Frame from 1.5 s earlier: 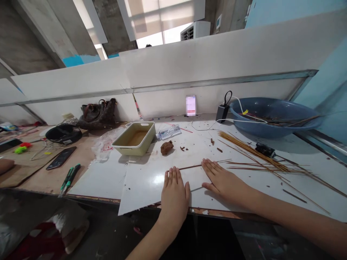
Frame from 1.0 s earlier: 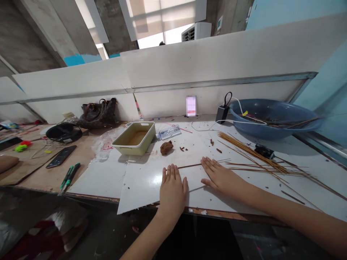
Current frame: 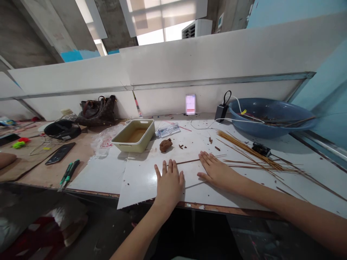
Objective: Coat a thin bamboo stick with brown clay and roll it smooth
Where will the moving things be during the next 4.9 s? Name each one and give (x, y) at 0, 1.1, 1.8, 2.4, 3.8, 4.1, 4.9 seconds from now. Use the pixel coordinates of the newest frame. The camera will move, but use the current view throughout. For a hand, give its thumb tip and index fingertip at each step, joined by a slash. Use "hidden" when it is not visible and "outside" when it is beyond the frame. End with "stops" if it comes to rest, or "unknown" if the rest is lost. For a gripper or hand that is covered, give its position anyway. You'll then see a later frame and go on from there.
left hand: (180, 172)/(177, 161) (158, 161)/(159, 159) (192, 176)/(192, 161) (188, 170)/(184, 159) (188, 172)/(184, 162) (187, 175)/(182, 164) (185, 182)/(184, 168)
right hand: (197, 175)/(197, 154) (200, 179)/(198, 157) (190, 177)/(186, 159) (188, 175)/(190, 158) (196, 179)/(196, 161) (198, 183)/(197, 163) (200, 190)/(195, 166)

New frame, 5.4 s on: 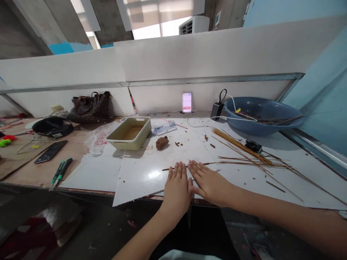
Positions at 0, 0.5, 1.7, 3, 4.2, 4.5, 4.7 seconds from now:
left hand: (188, 178)/(186, 164) (184, 183)/(182, 169) (177, 182)/(174, 169) (173, 170)/(169, 160) (170, 170)/(166, 160) (167, 182)/(164, 169) (161, 182)/(160, 171)
right hand: (188, 187)/(186, 165) (193, 193)/(190, 169) (199, 189)/(199, 165) (197, 176)/(197, 155) (197, 175)/(196, 156) (203, 188)/(202, 165) (203, 188)/(203, 165)

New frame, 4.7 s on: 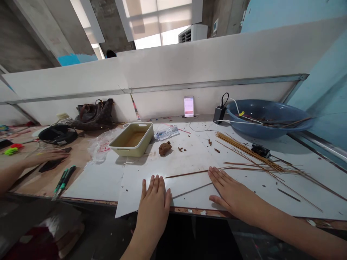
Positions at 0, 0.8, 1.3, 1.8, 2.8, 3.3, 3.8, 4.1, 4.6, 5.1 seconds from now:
left hand: (165, 192)/(163, 179) (189, 184)/(191, 170) (194, 191)/(191, 175) (190, 197)/(188, 180) (186, 198)/(183, 178) (183, 188)/(178, 173) (182, 182)/(175, 169) (180, 200)/(176, 181) (179, 196)/(175, 179) (159, 163)/(165, 155)
right hand: (210, 198)/(208, 172) (204, 196)/(198, 172) (196, 203)/(195, 176) (202, 208)/(200, 177) (209, 204)/(207, 176) (207, 195)/(207, 170) (205, 185)/(204, 163) (213, 204)/(212, 176) (212, 202)/(210, 178) (212, 202)/(209, 178)

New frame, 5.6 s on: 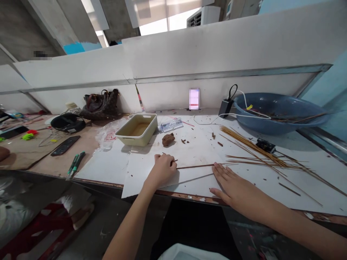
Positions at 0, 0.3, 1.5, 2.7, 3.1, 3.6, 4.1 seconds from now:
left hand: (172, 163)/(172, 170) (171, 163)/(176, 161) (163, 153)/(163, 156) (197, 173)/(194, 160) (194, 177)/(192, 165) (190, 179)/(188, 165) (189, 181)/(184, 166)
right hand: (210, 190)/(210, 169) (212, 190)/(210, 168) (211, 189)/(209, 168) (197, 180)/(196, 161) (202, 187)/(200, 164) (205, 186)/(203, 164) (209, 186)/(207, 163)

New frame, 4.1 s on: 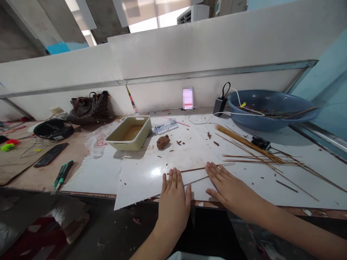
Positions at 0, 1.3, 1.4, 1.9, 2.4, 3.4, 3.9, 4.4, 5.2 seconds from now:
clay-coated bamboo stick: (196, 169) (195, 162) (195, 164) (195, 163) (196, 166) (195, 170) (194, 167) (193, 164) (195, 168)
left hand: (186, 185)/(180, 170) (179, 172)/(174, 160) (178, 176)/(174, 163) (176, 173)/(172, 162) (194, 182)/(189, 166) (188, 189)/(185, 172) (185, 182)/(182, 167) (185, 173)/(180, 161) (185, 188)/(182, 169)
right hand: (207, 189)/(205, 166) (204, 176)/(204, 154) (205, 179)/(207, 156) (204, 176)/(205, 154) (200, 185)/(200, 161) (203, 196)/(203, 169) (202, 186)/(202, 162) (200, 175)/(198, 154) (208, 192)/(206, 167)

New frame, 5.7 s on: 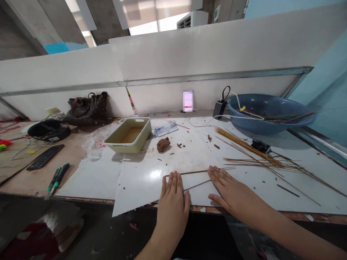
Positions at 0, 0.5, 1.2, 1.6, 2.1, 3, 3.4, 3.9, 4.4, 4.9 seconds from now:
left hand: (185, 190)/(181, 173) (197, 187)/(195, 171) (193, 198)/(193, 178) (192, 184)/(186, 168) (190, 173)/(183, 161) (188, 191)/(183, 173) (188, 190)/(182, 171) (187, 176)/(178, 164) (185, 176)/(177, 163) (183, 177)/(177, 165)
right hand: (209, 195)/(207, 169) (197, 192)/(196, 171) (207, 205)/(204, 177) (203, 187)/(201, 164) (200, 177)/(199, 159) (209, 194)/(209, 169) (208, 192)/(208, 167) (203, 180)/(204, 157) (203, 180)/(203, 158) (202, 180)/(202, 160)

